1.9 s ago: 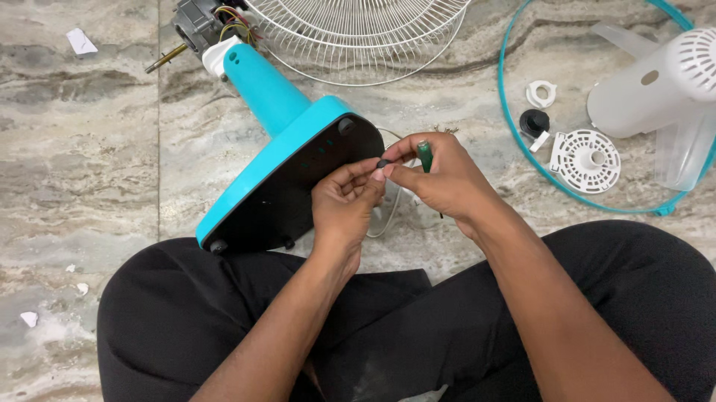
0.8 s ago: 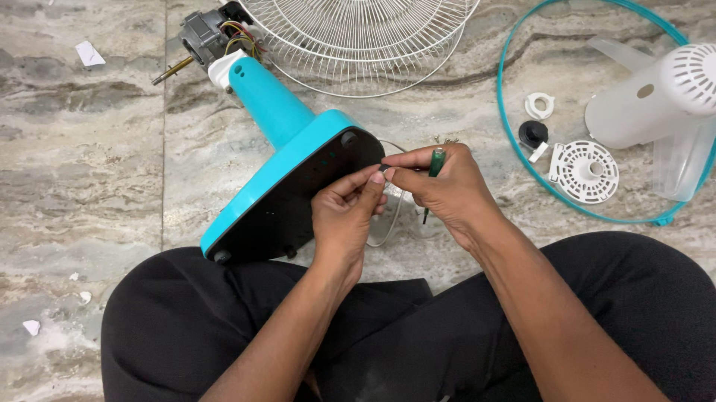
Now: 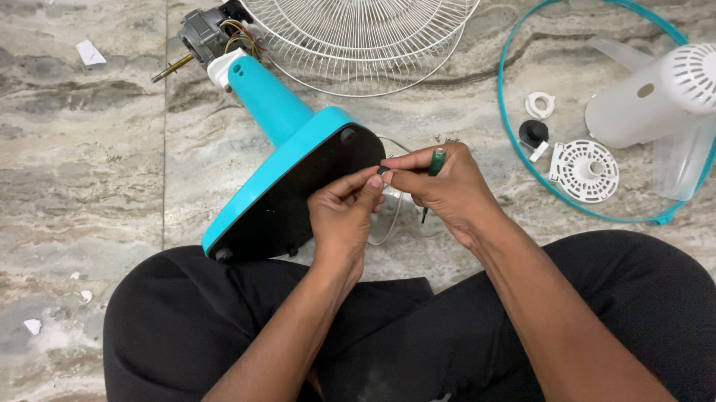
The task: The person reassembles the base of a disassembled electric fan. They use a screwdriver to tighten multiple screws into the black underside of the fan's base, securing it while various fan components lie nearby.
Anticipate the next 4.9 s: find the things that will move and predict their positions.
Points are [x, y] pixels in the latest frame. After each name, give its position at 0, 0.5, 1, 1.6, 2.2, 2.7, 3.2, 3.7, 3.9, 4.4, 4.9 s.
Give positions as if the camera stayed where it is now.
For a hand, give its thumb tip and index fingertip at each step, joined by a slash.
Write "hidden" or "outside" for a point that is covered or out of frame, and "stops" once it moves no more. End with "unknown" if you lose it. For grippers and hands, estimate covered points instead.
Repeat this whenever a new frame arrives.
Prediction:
green-handled screwdriver: [434, 171] [435, 171] [436, 171] [437, 141] [423, 140] [418, 144] [408, 152] [413, 148] [413, 148] [422, 141] [409, 150]
small black rubber foot: [383, 170] [384, 172] [388, 175] [385, 180] stops
right hand: [386, 180]/[382, 169] [389, 178]/[386, 168] [393, 180]/[391, 169] [419, 128]/[413, 127] [410, 130]/[416, 131] [399, 139]/[409, 136] [388, 150]/[399, 151] [395, 147]/[406, 145] [393, 149]/[402, 149] [407, 138]/[415, 137] [388, 152]/[399, 151]

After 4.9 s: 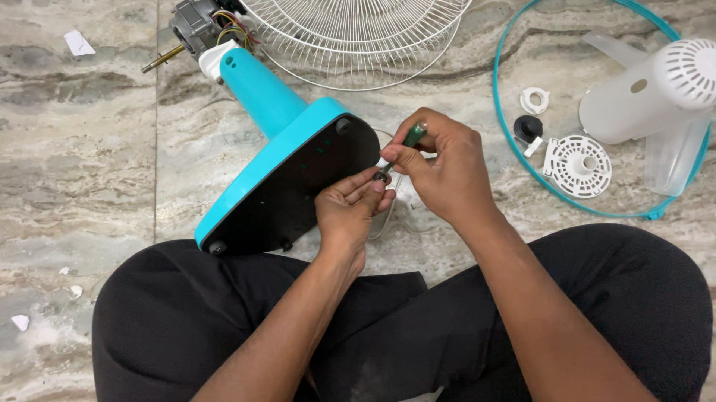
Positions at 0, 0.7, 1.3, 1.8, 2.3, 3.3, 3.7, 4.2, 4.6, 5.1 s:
green-handled screwdriver: [406, 145] [446, 148] [452, 151] [457, 140] [493, 133] [492, 124] [428, 160] [421, 166] stops
small black rubber foot: [380, 176] [390, 182] [397, 187] stops
left hand: [382, 183]/[381, 170] [396, 185]/[398, 182] [393, 182]/[404, 185] [395, 184]/[404, 196] [396, 195]/[396, 189] [400, 192]/[397, 190] [400, 192]/[401, 189] [404, 196]/[403, 190] stops
right hand: [385, 147]/[396, 146] [433, 164]/[442, 161] [462, 169]/[467, 156] [436, 160]/[455, 161] [453, 148]/[458, 144] [451, 144]/[453, 136] [408, 182]/[409, 177] [402, 193]/[406, 185] stops

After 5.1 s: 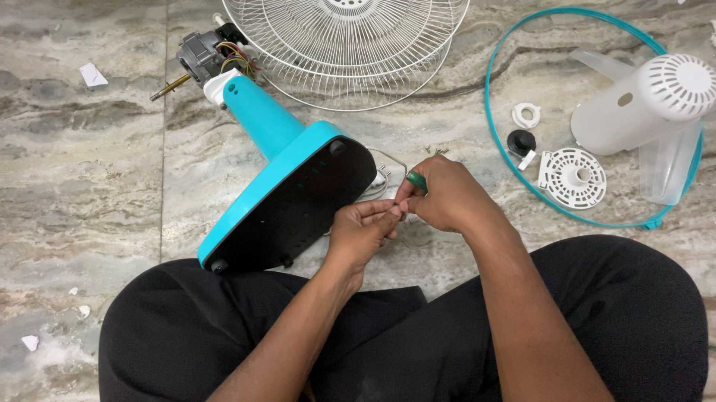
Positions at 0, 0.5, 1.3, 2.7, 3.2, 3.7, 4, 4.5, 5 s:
green-handled screwdriver: [417, 181] [417, 181] [415, 179] [396, 184] [406, 174] stops
small black rubber foot: [397, 205] [398, 207] [396, 205] hidden [382, 194] stops
left hand: [401, 213]/[401, 206] [402, 213]/[404, 207] [399, 210]/[399, 206] [384, 210]/[389, 203] [383, 202]/[389, 194] stops
right hand: [403, 210]/[406, 203] [405, 209]/[405, 205] [401, 206]/[404, 200] [384, 208]/[389, 195] [383, 202]/[390, 192] [383, 200]/[390, 193] [380, 201]/[389, 193] [381, 197]/[384, 191] [385, 197]/[386, 191]

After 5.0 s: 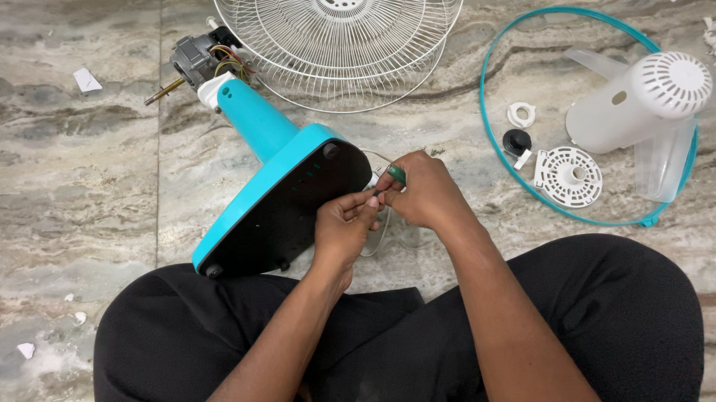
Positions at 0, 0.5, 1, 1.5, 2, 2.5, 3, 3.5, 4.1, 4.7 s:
small black rubber foot: [376, 194] [378, 191] [377, 191] [377, 189] [380, 192] [377, 191] [379, 188] [380, 185] [370, 186] [354, 164]
turquoise fan base with black underside and motor: [276, 185] [276, 185] [276, 185] [276, 185] [276, 185] [276, 185] [276, 185] [276, 185] [286, 174] [269, 165]
left hand: [379, 200]/[381, 193] [377, 198]/[379, 190] [378, 200]/[380, 193] [376, 196]/[375, 190] [382, 198]/[376, 189] [377, 195]/[379, 186] [394, 218]/[389, 209] [357, 183]/[339, 163] [290, 172]/[247, 134] [252, 160]/[212, 122]
right hand: [381, 199]/[382, 193] [382, 193]/[383, 188] [383, 199]/[385, 189] [382, 196]/[381, 187] [385, 194]/[381, 186] [380, 200]/[381, 191] [412, 195]/[409, 192] [385, 189]/[387, 181] [374, 191]/[375, 182] [355, 172]/[355, 162]

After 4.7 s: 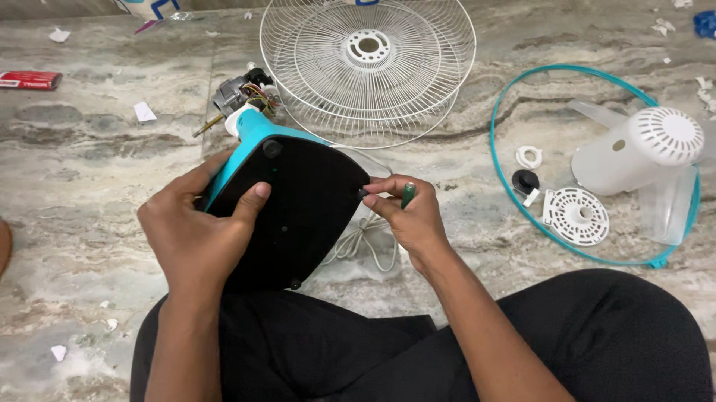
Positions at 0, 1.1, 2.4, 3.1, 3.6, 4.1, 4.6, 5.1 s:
green-handled screwdriver: [407, 198] [400, 203] [425, 215] [404, 233] [406, 232] [404, 234] [395, 237] [390, 237]
turquoise fan base with black underside and motor: [280, 192] [285, 198] [264, 221] [259, 212] stops
left hand: [265, 187]/[230, 150] [309, 183]/[291, 127] [348, 200]/[319, 168] stops
right hand: [364, 201]/[365, 192] [361, 188]/[368, 178] [411, 215]/[418, 216] [404, 237]/[409, 222] [405, 237]/[410, 223] [404, 240]/[407, 225] [398, 248]/[399, 234] [389, 245]/[393, 232]

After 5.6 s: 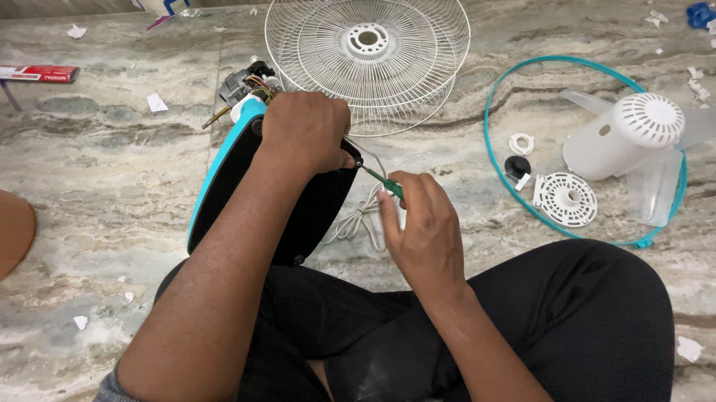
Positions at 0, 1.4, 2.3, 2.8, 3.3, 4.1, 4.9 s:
green-handled screwdriver: [389, 186] [381, 185] [384, 193] [381, 191] [381, 195] [385, 192] [368, 188]
left hand: [350, 169]/[327, 137] [351, 168]/[330, 136] [347, 169]/[332, 136] [349, 168]/[329, 137] [349, 166]/[330, 131] [336, 184]/[354, 106] [329, 176]/[336, 133]
right hand: [384, 191]/[391, 183] [385, 185]/[394, 197] [383, 199]/[390, 188] [378, 193]/[389, 202] [379, 200]/[384, 191] [376, 192]/[383, 187] [365, 194]/[370, 180]

